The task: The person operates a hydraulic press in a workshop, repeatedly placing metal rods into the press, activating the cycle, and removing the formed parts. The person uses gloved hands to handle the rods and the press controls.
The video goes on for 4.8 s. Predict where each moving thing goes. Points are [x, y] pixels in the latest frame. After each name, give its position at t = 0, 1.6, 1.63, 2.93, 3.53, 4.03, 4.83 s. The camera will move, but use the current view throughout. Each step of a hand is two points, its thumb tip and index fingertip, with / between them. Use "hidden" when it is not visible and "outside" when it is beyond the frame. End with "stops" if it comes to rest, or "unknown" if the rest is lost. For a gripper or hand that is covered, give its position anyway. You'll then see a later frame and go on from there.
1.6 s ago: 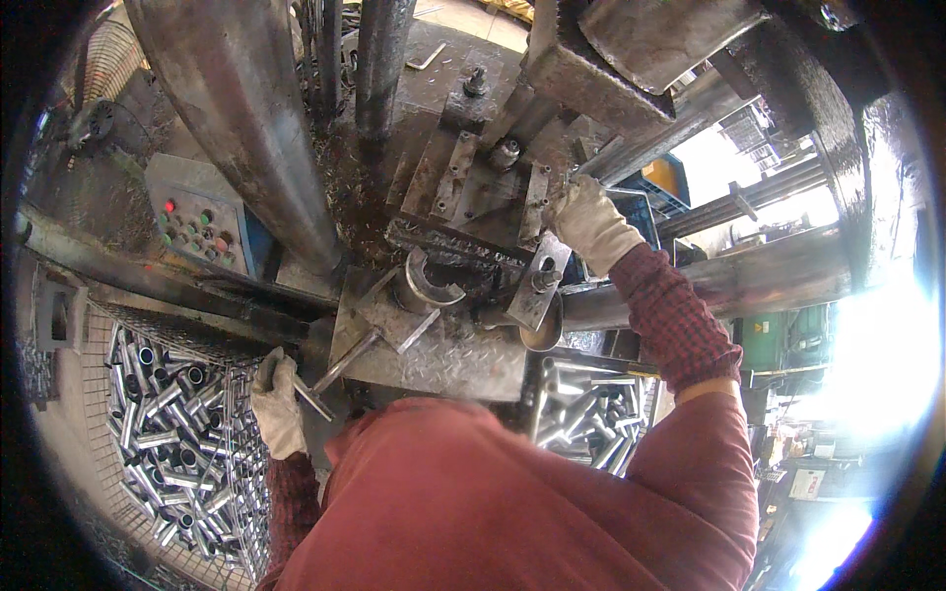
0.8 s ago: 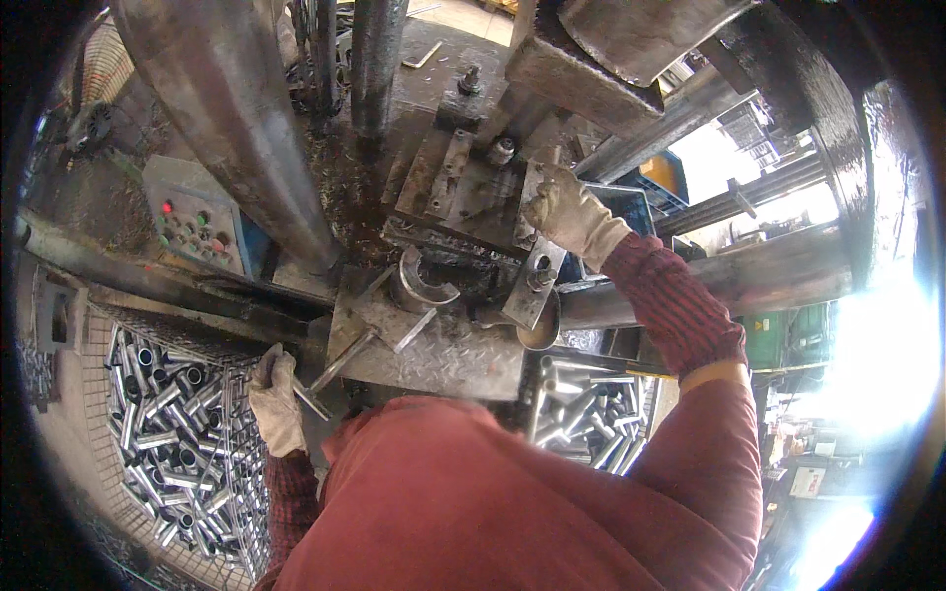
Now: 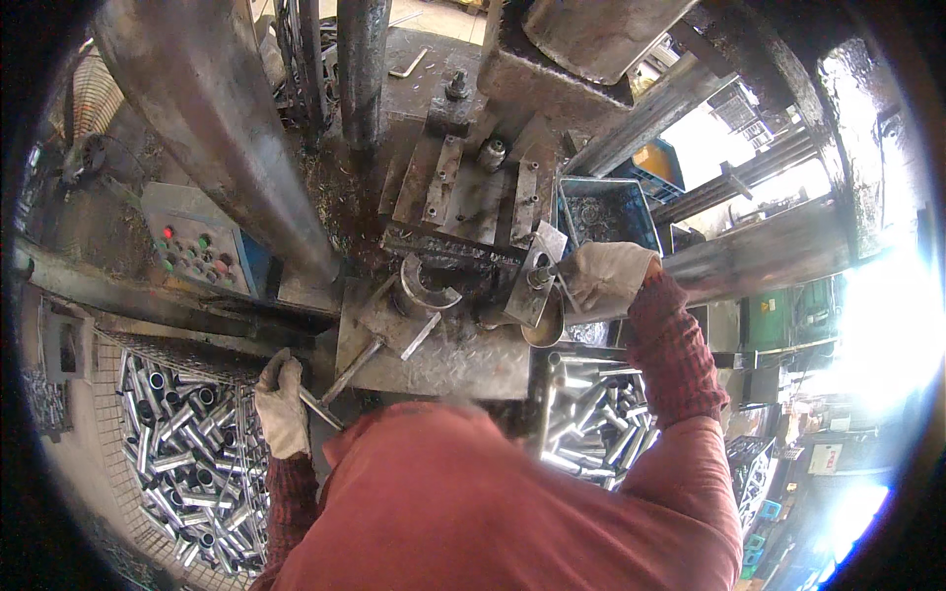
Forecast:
steel L-shaped hex key: [563, 287] [559, 180] [560, 180] [560, 199] [551, 220] [556, 204] [545, 221]
left hand: [292, 364]/[286, 356] [290, 375]/[286, 366] [290, 375]/[286, 366] [298, 373]/[297, 365] [301, 370]/[296, 360] [302, 362]/[299, 354] [504, 261]/[530, 231]
right hand: [577, 279]/[573, 284] [550, 217]/[555, 213] [553, 217]/[557, 212] [576, 197]/[572, 187] [580, 180]/[565, 186] [548, 173]/[558, 168] [572, 207]/[556, 199]

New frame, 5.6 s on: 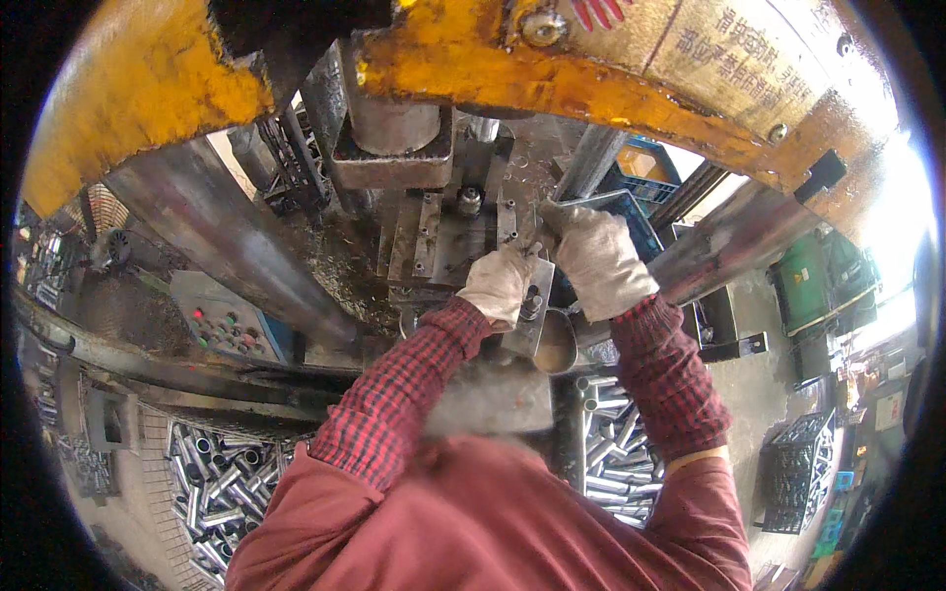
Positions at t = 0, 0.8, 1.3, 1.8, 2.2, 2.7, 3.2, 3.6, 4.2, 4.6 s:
steel L-shaped hex key: [534, 238] [540, 238] [517, 215] [511, 199] [523, 180] [537, 220] [521, 186] [520, 315] [520, 305] [513, 299]
left hand: [529, 269]/[526, 261] [534, 276]/[529, 261] [527, 277]/[528, 267] [527, 273]/[517, 245] [522, 281]/[521, 268] [544, 267]/[543, 257] [521, 292]/[525, 281] [518, 364]/[519, 356] [523, 341]/[525, 336] [505, 337]/[512, 332]
right hand: [552, 231]/[547, 217] [547, 256]/[556, 235] [529, 166]/[502, 199] [499, 198]/[506, 177] [516, 208]/[507, 212] [531, 190]/[524, 189] [521, 200]/[528, 188] [524, 300]/[538, 294] [537, 311]/[547, 295] [549, 251]/[550, 239]

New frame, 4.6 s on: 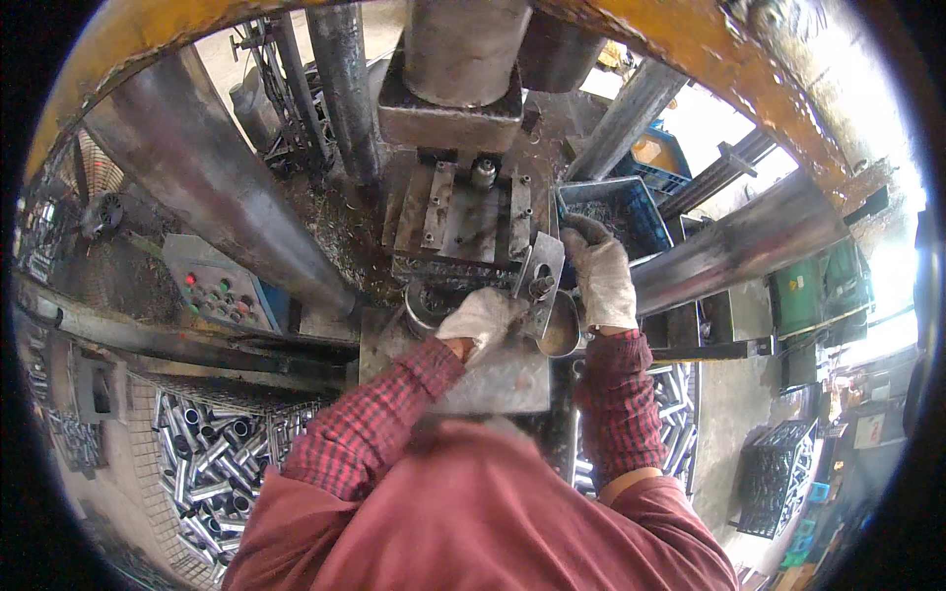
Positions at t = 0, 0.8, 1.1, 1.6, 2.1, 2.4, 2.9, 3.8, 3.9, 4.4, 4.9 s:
steel L-shaped hex key: [522, 278] [509, 222] [504, 238] [506, 251] [506, 254] [502, 294] [490, 293] [482, 230] [485, 227] [496, 226] [474, 279]
left hand: [511, 316]/[518, 311] [485, 224]/[493, 216] [485, 250]/[482, 242] [504, 265]/[484, 264] [505, 275]/[490, 273] [521, 280]/[507, 285] [505, 279]/[498, 279] [473, 226]/[463, 220] [480, 211]/[472, 205] [486, 217]/[487, 214] [504, 263]/[489, 265]
right hand: [565, 232]/[566, 220] [605, 402]/[604, 387] [589, 382]/[582, 369] [575, 398]/[576, 379] [581, 401]/[580, 388] [581, 397]/[581, 385] [587, 431]/[587, 417] [636, 442]/[634, 433] [633, 445]/[632, 435] [593, 450]/[593, 439] [604, 450]/[602, 442]

